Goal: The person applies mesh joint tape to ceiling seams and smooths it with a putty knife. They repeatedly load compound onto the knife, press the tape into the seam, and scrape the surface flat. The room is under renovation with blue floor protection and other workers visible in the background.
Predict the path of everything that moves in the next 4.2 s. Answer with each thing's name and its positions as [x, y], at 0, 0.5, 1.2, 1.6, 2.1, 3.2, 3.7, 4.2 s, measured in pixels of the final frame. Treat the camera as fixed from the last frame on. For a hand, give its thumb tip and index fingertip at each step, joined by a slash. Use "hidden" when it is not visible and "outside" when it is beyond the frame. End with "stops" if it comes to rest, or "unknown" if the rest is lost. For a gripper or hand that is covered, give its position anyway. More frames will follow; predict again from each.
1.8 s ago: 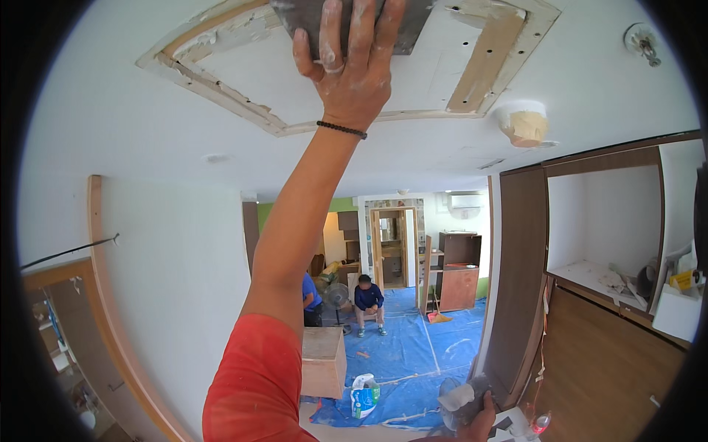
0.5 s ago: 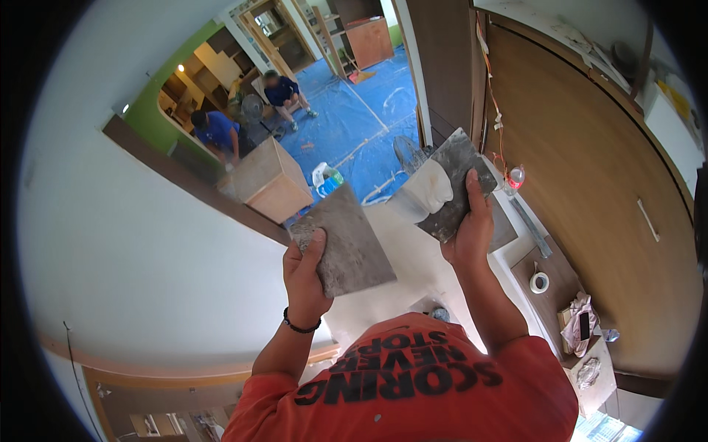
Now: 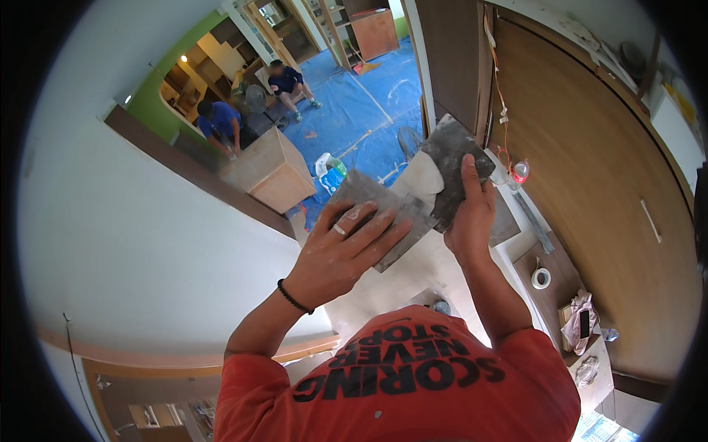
grey metal scraper plate: [376, 219] hidden hidden hidden [423, 185] [406, 230] [377, 188] [377, 252]
dark scraper plate with joint compound: [445, 172] [450, 160] [453, 159] [454, 172] [463, 183] [450, 222] [455, 219] [477, 256]
right hand: [471, 160]/[459, 160] [485, 152]/[470, 144] [486, 153]/[476, 145] [484, 160]/[467, 149] [485, 166]/[468, 158] [459, 200]/[439, 196] [467, 196]/[459, 193] [493, 245]/[488, 240]

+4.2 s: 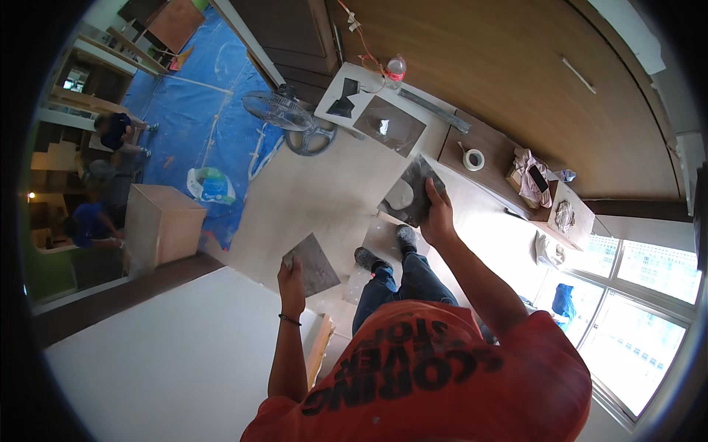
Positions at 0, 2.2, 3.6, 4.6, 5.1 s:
grey metal scraper plate: [312, 265] [312, 346] hidden hidden hidden
dark scraper plate with joint compound: [412, 192] [506, 211] hidden hidden hidden
roll of white mesh joint tape: [473, 160] [232, 282] hidden hidden hidden
left hand: [296, 257]/[299, 251] [288, 331]/[250, 325] unknown
right hand: [431, 181]/[420, 176] [303, 319]/[252, 256] unknown

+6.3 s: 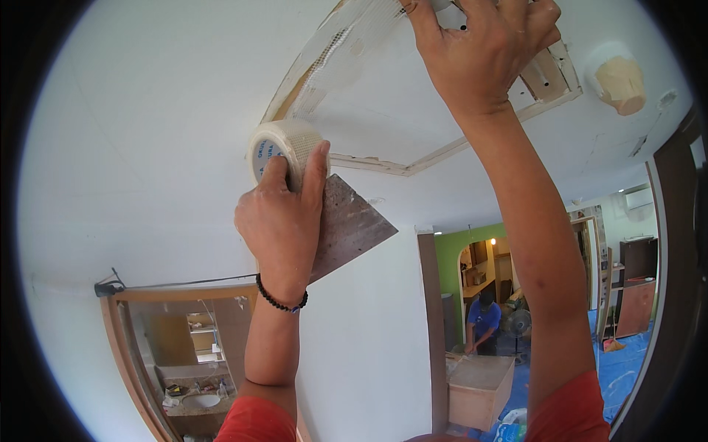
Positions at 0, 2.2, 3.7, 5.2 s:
grey metal scraper plate: [347, 225] [311, 283] [266, 230] [266, 229]
roll of white mesh joint tape: [288, 154] [270, 214] [258, 178] [262, 179]
left hand: [322, 151]/[291, 196] [308, 221]/[279, 239] [263, 159]/[246, 191] [263, 159]/[248, 195]

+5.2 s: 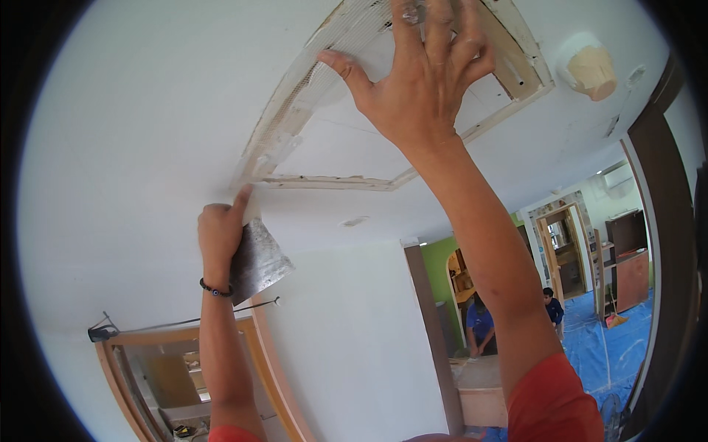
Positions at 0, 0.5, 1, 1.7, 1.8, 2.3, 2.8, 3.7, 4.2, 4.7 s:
right hand: [332, 54]/outside [372, 13]/outside [373, 5]/outside outside outside outside [347, 61]/outside [273, 158]/[299, 90] [293, 131]/[324, 79] [298, 132]/[327, 86]

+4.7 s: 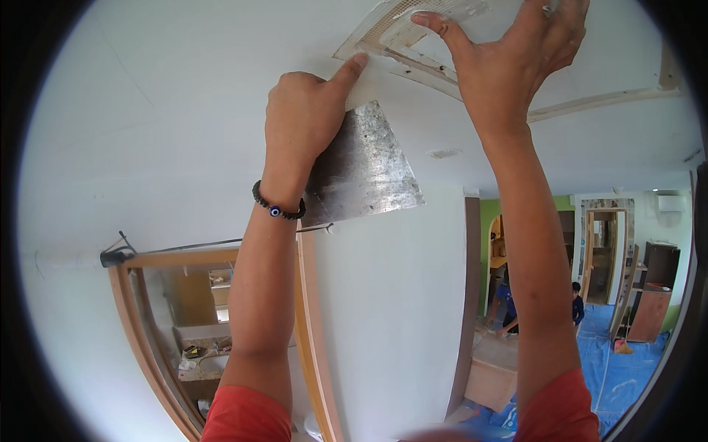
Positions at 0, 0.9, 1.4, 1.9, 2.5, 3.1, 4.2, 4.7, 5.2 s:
grey metal scraper plate: [361, 168] [362, 164] [368, 162] [364, 166] [285, 231] outside [385, 63] hidden hidden
roll of white mesh joint tape: [356, 93] [358, 89] [362, 86] [361, 90] [336, 120] [329, 131] [320, 115] stops
left hand: [362, 64]/[331, 110] [364, 61]/[334, 108] [366, 60]/[333, 110] [366, 61]/[337, 98] [219, 125]/[258, 173] outside [365, 66]/[372, 50] [372, 58]/[376, 52] [358, 59]/[365, 53]
right hand: [447, 12]/outside [443, 15]/outside outside [379, 88]/[385, 96] [362, 69]/[355, 81] [371, 61]/[352, 76] [333, 81]/[346, 92] [338, 76]/[354, 88] [341, 73]/[356, 85]

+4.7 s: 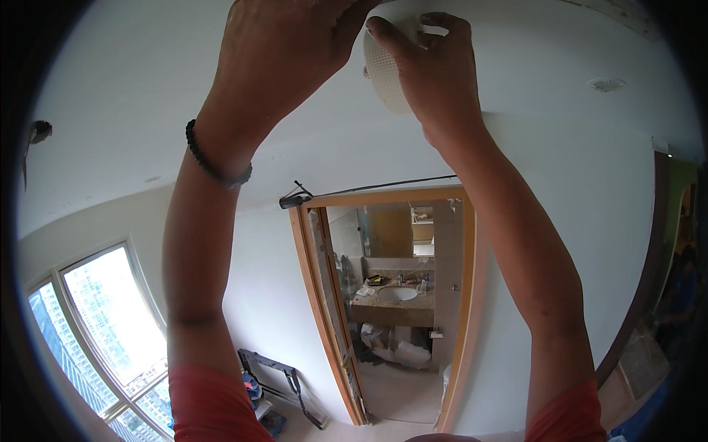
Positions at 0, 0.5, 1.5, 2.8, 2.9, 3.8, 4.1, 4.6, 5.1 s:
grey metal scraper plate: hidden hidden hidden [361, 34] [364, 28] [472, 315] [465, 434] [439, 438] outside
roll of white mesh joint tape: [393, 64] [387, 63] [382, 52] [531, 182] [541, 184] [582, 391] outside hidden hidden
left hand: outside [365, 4]/outside [354, 19]/outside [387, 50]/[415, 22] [388, 46]/[416, 19] [467, 322]/[477, 306] [465, 429]/[467, 426] [446, 441]/[449, 441] outside
right hand: [378, 23]/[426, 22] [379, 19]/[424, 18] [385, 20]/[428, 18] [523, 165]/[555, 156] [533, 170]/[563, 162] [563, 405]/[596, 399] unknown

